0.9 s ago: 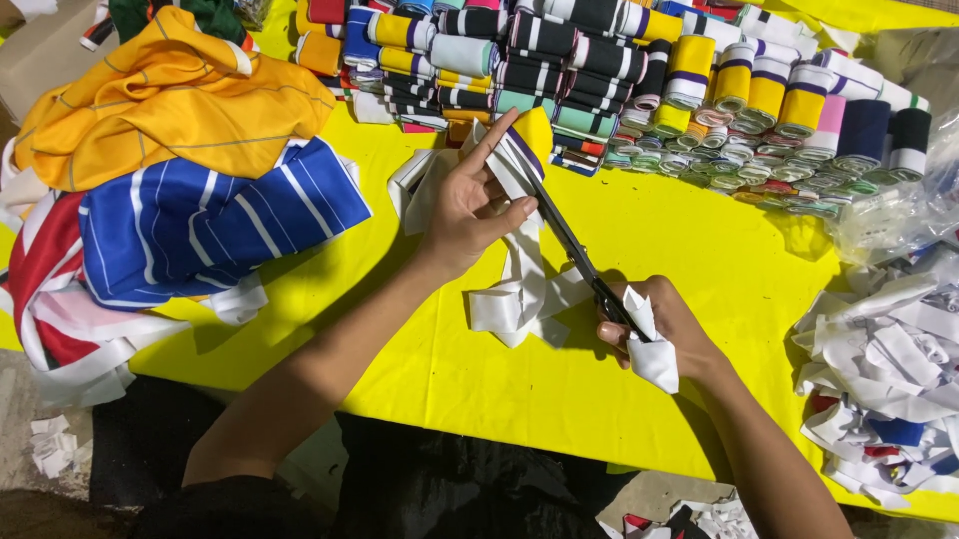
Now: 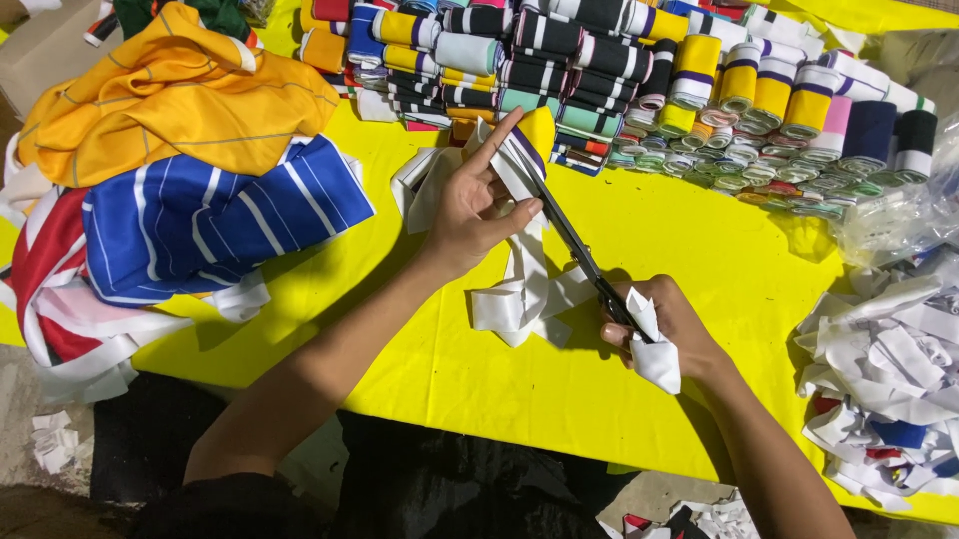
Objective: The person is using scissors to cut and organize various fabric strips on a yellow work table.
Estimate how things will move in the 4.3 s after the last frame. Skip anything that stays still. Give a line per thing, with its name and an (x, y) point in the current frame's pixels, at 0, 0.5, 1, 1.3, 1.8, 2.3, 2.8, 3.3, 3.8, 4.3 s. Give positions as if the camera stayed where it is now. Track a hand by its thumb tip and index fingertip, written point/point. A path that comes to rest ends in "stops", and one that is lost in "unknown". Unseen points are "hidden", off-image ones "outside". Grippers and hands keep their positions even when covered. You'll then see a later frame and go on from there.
yellow, purple and white fabric strip: (526, 144) (528, 145) (526, 143) (527, 143) (527, 142) (523, 142) (524, 142) (522, 138) (522, 141) (510, 130)
left hand: (542, 212)/(518, 116) (545, 215)/(520, 118) (545, 218)/(520, 117) (543, 218)/(520, 116) (546, 218)/(523, 112) (550, 219)/(527, 111) (549, 220)/(526, 112) (549, 217)/(524, 110) (515, 167)/(503, 102) (493, 149)/(488, 106)

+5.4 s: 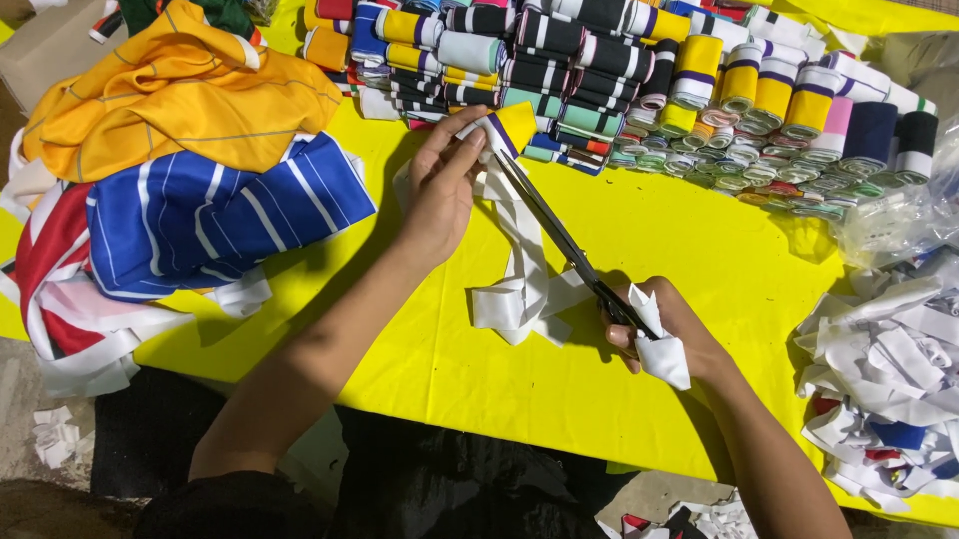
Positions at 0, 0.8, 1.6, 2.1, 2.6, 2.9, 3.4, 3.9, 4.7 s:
black scissors with cloth-wrapped handle: (580, 264) (584, 263) (590, 256) (582, 258) (619, 242) (632, 212) (613, 210) (618, 230) (612, 208)
yellow, purple and white fabric strip: (505, 132) (507, 137) (503, 137) (501, 136) (474, 185) (471, 187) (472, 186) (485, 207) (483, 199)
left hand: (478, 137)/(480, 110) (488, 140)/(483, 116) (495, 152)/(483, 112) (489, 145)/(464, 102) (550, 228)/(567, 196) (576, 303)/(600, 256) (536, 280)/(531, 276) (527, 279)/(515, 290) (559, 245)/(559, 227)
right hand: (600, 326)/(619, 353) (605, 321)/(621, 352) (613, 315)/(621, 343) (606, 318)/(623, 347) (606, 299)/(617, 315) (605, 281)/(618, 299) (610, 296)/(634, 291) (664, 290)/(657, 262) (644, 255)/(644, 218)

